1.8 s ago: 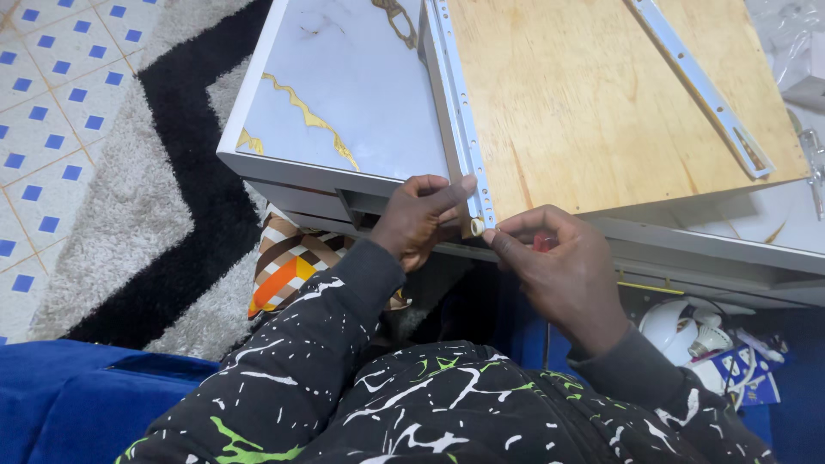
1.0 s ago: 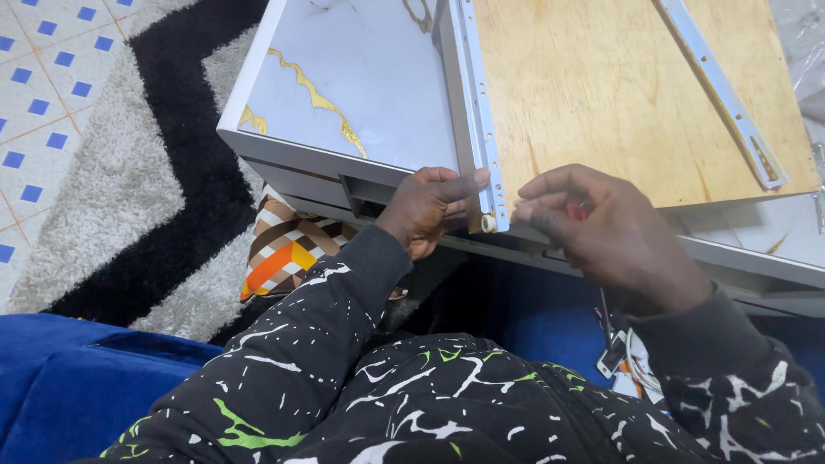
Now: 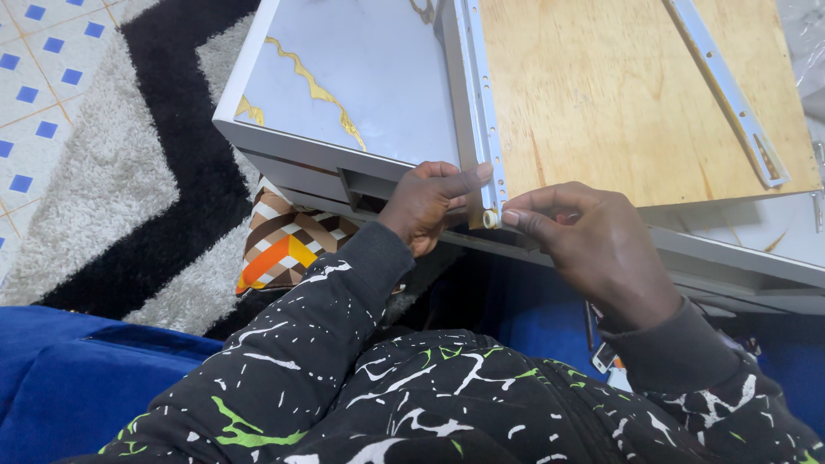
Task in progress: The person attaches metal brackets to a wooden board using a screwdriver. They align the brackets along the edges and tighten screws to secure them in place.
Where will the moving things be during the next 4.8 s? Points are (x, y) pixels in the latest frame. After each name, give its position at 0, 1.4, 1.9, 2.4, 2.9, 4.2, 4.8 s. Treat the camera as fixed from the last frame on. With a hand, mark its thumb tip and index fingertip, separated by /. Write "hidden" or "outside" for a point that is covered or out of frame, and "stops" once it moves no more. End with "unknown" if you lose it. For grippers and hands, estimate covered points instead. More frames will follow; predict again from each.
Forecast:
red-handled screwdriver: (566, 219) (561, 210) (614, 249) (647, 133) (622, 161) (594, 155) (583, 145)
white metal drawer slide rail: (482, 107) (479, 99) (479, 91) (480, 84) (484, 86) (484, 76) (485, 74)
small metal screw: (503, 213) (502, 211) (508, 204) (508, 204) (508, 204) (505, 196) (506, 202)
left hand: (479, 170)/(462, 171) (483, 171)/(464, 171) (482, 171)/(464, 172) (491, 162)/(479, 160) (492, 161)/(488, 157) (516, 214)/(502, 192) (515, 218)/(505, 200)
right hand: (510, 221)/(515, 217) (512, 211)/(514, 216) (555, 196)/(562, 180) (767, 27)/(764, 37) (716, 89)/(720, 71) (569, 151)/(604, 86) (558, 138)/(592, 69)

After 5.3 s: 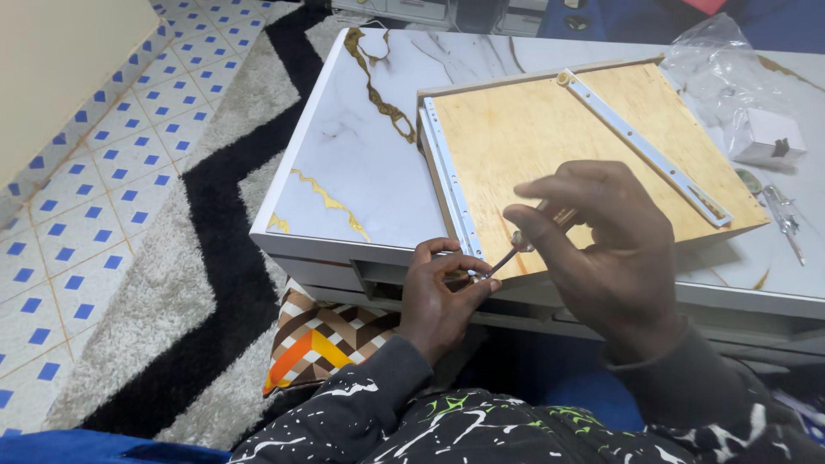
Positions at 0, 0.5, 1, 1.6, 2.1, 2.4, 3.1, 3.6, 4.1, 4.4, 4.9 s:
red-handled screwdriver: (528, 233) (529, 232) (522, 225) (519, 226) (509, 213) (498, 245) (528, 248) (520, 232) (505, 236) (515, 230) (510, 241)
white metal drawer slide rail: (449, 180) (458, 184) (457, 179) (475, 186) (484, 185) (484, 185) (464, 187) (459, 191) (444, 188) stops
wooden drawer with plywood bottom: (580, 152) (580, 152) (580, 152) (580, 152) (580, 152) (580, 152) (580, 152) (580, 152) (572, 157) (574, 164) (576, 171)
left hand: (493, 286)/(485, 273) (493, 284)/(484, 276) (487, 272)/(471, 262) (520, 246)/(490, 204) (505, 241)/(508, 200) (509, 243)/(509, 221) (490, 279)/(467, 260) (489, 275)/(468, 256) (491, 273)/(448, 234) (497, 280)/(446, 238) (472, 285)/(448, 241)
right hand: (519, 216)/(524, 185) (532, 237)/(530, 186) (528, 226)/(521, 176) (534, 220)/(524, 170) (534, 241)/(525, 192) (514, 234)/(523, 200) (536, 239)/(507, 195) (489, 204)/(504, 196) (497, 234)/(519, 202) (500, 219)/(514, 190) (510, 228)/(519, 207)

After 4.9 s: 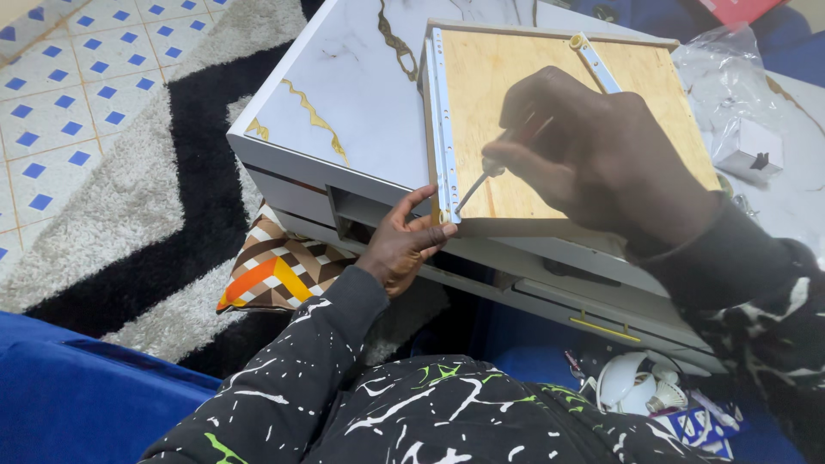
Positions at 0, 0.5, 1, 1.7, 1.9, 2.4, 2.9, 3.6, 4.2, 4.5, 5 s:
red-handled screwdriver: (498, 165) (497, 157) (481, 174) (487, 170) (489, 168) (494, 167) (502, 168) (537, 173) (569, 137) (524, 150) (517, 160)
left hand: (448, 232)/(434, 190) (447, 224)/(435, 187) (451, 227)/(434, 189) (451, 216)/(438, 187) (449, 218)/(437, 191) (451, 234)/(435, 189) (452, 228)/(436, 191) (439, 175)/(436, 175) (442, 172)/(437, 171) (439, 195)/(434, 204) (445, 181)/(446, 194)
right hand: (501, 152)/(515, 131) (509, 152)/(491, 100) (490, 166)/(509, 140) (502, 166)/(482, 141) (488, 155)/(507, 135) (505, 173)/(486, 126) (483, 159)/(526, 151) (506, 175)/(521, 188) (601, 87)/(595, 94) (538, 121)/(548, 111) (529, 131)/(539, 129)

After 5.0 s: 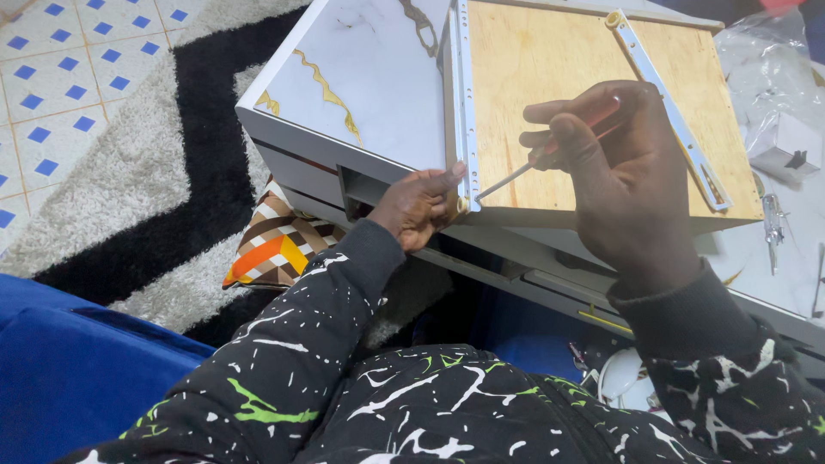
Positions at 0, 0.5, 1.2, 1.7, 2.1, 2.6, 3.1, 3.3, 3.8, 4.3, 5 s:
red-handled screwdriver: (547, 152) (525, 172) (525, 170) (540, 187) (538, 175) (555, 185) (535, 180) (514, 199) (508, 188) (505, 191) (516, 196)
white metal drawer slide rail: (465, 102) (453, 102) (446, 94) (447, 92) (449, 91) (443, 94) (449, 92) (450, 94) (438, 94) (440, 101) (444, 97)
small metal screw: (476, 198) (468, 198) (468, 206) (471, 209) (471, 208) (473, 210) (470, 203) (468, 207) (459, 202) stops
left hand: (458, 165)/(457, 178) (449, 162)/(462, 190) (450, 181)/(461, 198) (456, 180)/(471, 197) stops
right hand: (564, 121)/(573, 118) (529, 170)/(552, 148) (541, 173)/(567, 154) (536, 221)/(545, 184) (524, 188)/(543, 173) (588, 210)/(599, 176) (539, 208)/(550, 182) (538, 198)/(568, 199) (541, 213)/(531, 194) (526, 186)/(538, 186) (542, 206)/(546, 207)

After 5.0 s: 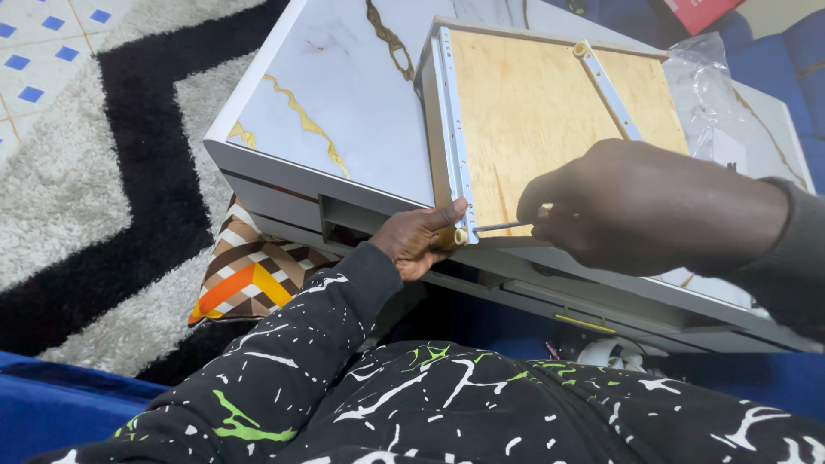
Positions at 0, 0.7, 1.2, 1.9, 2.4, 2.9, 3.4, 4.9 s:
red-handled screwdriver: (531, 222) (587, 141) (528, 178) (766, 255) (716, 219) (704, 214) (726, 213) (488, 45)
white metal drawer slide rail: (456, 131) (460, 135) (460, 137) (499, 109) (555, 136) (555, 136) (555, 136) (447, 155)
wooden drawer with plywood bottom: (570, 135) (582, 141) (593, 144) (591, 151) (624, 151) (624, 151) (624, 151) (564, 189)
left hand: (458, 204)/(466, 216) (434, 182)/(416, 202) (435, 138)/(429, 137) (470, 115)/(460, 82) (638, 194)/(634, 189) (647, 214)/(640, 209) (627, 201)/(622, 196) (430, 99)/(423, 93)
right hand: (557, 231)/(559, 230) (576, 168)/(576, 171) (513, 191)/(519, 190) (734, 245)/(728, 248) (688, 230)/(695, 231) (682, 226)/(689, 225) (703, 218)/(708, 218) (463, 57)/(473, 52)

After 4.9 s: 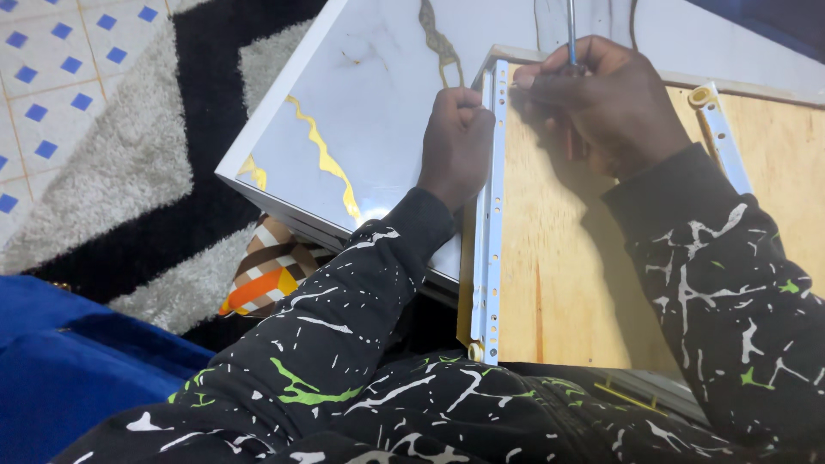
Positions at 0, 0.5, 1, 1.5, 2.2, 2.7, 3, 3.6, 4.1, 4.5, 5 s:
red-handled screwdriver: (574, 64) (556, 60) (571, 49) (585, 44) (591, 54) (595, 61) (601, 66) (600, 63) (597, 67) (598, 59) (646, 61)
white metal drawer slide rail: (491, 213) (490, 206) (502, 214) (502, 216) (507, 223) (519, 229) (517, 226) (511, 227) (511, 230) (510, 223) (503, 228)
left hand: (486, 115)/(478, 103) (487, 116)/(477, 99) (496, 111)/(487, 96) (496, 114)/(488, 101) (497, 112)/(489, 99) (516, 98)/(521, 84) (518, 98)/(517, 87) (517, 99)/(519, 89) (517, 93)/(515, 94) (518, 93)/(512, 92) (509, 96)/(509, 87)
right hand: (533, 79)/(550, 72) (514, 78)/(535, 75) (529, 78)/(547, 76) (529, 84)/(547, 84) (533, 86)/(554, 85) (539, 89)/(559, 84) (545, 91)/(562, 90) (542, 90)/(567, 82) (537, 91)/(565, 89) (535, 86)/(565, 79) (648, 100)/(642, 61)

